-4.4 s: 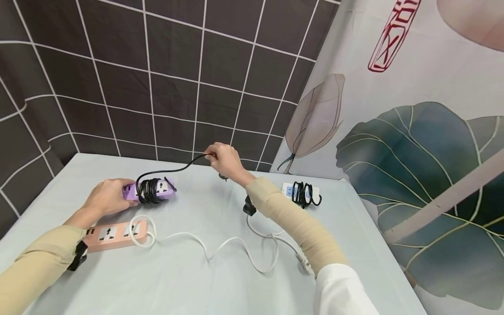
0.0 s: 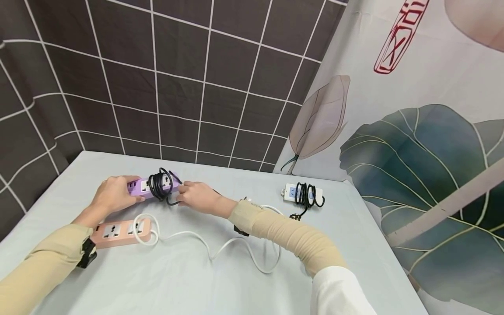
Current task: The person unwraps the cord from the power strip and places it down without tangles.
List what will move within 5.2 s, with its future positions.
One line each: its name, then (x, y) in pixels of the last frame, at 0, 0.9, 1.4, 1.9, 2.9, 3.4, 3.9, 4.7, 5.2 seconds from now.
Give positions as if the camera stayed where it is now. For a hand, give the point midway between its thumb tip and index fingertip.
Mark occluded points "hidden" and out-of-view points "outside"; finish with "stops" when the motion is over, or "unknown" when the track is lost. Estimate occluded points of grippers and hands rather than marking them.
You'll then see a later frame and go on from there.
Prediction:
purple power strip with black cord: (154, 186) (152, 186) (152, 188) (153, 187) (146, 184) (144, 180) (147, 181) (158, 183) (162, 187)
left hand: (143, 190) (143, 191) (143, 192) (143, 192) (134, 188) (131, 185) (136, 186) (148, 187) (152, 190)
right hand: (180, 204) (193, 188) (197, 180) (203, 174) (214, 181) (214, 183) (211, 181) (209, 177) (209, 174)

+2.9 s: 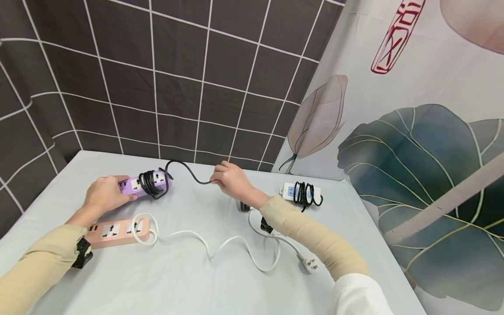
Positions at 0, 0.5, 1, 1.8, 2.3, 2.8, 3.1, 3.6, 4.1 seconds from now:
purple power strip with black cord: (145, 184) (143, 179) (146, 181) (157, 182) (160, 186) (162, 188) (162, 188) (165, 190) (166, 187)
left hand: (133, 188) (129, 185) (134, 185) (147, 186) (150, 190) (151, 191) (152, 191) (155, 192) (157, 191)
right hand: (213, 181) (213, 182) (210, 180) (208, 176) (208, 173) (208, 170) (209, 167) (213, 165) (211, 169)

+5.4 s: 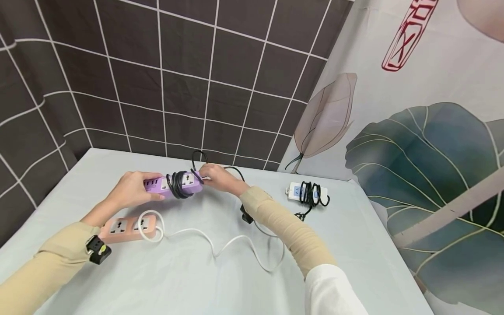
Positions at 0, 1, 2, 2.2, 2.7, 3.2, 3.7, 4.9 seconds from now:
purple power strip with black cord: (173, 185) (174, 187) (169, 187) (168, 187) (163, 185) (160, 182) (159, 181) (167, 180)
left hand: (164, 188) (165, 190) (158, 191) (158, 190) (154, 188) (149, 186) (149, 185) (158, 185)
right hand: (201, 181) (197, 170) (202, 167) (203, 169) (209, 178) (215, 185) (222, 186) (213, 178)

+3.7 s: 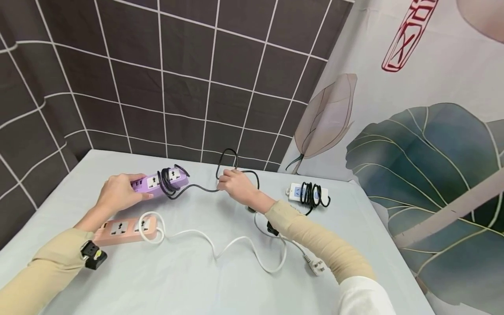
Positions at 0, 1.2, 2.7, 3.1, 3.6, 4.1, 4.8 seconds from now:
purple power strip with black cord: (160, 182) (168, 181) (167, 182) (169, 187) (168, 193) (165, 191) (159, 188)
left hand: (150, 186) (159, 185) (157, 187) (158, 190) (159, 195) (155, 194) (148, 191)
right hand: (223, 187) (213, 179) (205, 187) (205, 180) (207, 174) (212, 172) (217, 184)

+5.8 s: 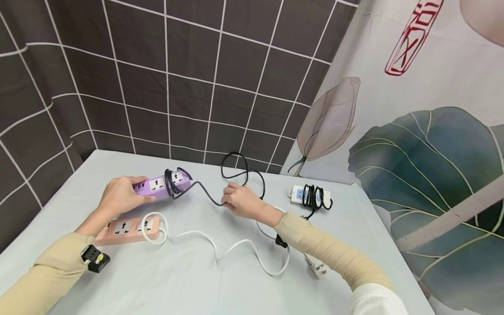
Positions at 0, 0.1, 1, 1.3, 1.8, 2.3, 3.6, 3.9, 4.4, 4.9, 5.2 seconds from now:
purple power strip with black cord: (162, 186) (163, 185) (171, 186) (171, 186) (170, 186) (171, 187) (170, 195) (169, 194) (167, 192) stops
left hand: (153, 189) (154, 189) (161, 189) (161, 189) (160, 190) (162, 192) (160, 197) (159, 195) (157, 194) stops
right hand: (226, 205) (226, 207) (204, 194) (202, 199) (209, 194) (211, 189) (219, 177) (220, 181) (220, 192) (222, 201) (224, 205)

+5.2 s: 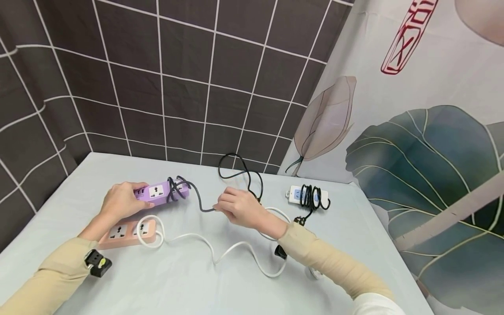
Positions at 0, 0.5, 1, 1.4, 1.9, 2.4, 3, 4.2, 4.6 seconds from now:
right hand: (220, 207) (222, 214) (227, 211) (225, 213) (217, 212) (205, 189) (202, 190) (210, 180) (216, 178)

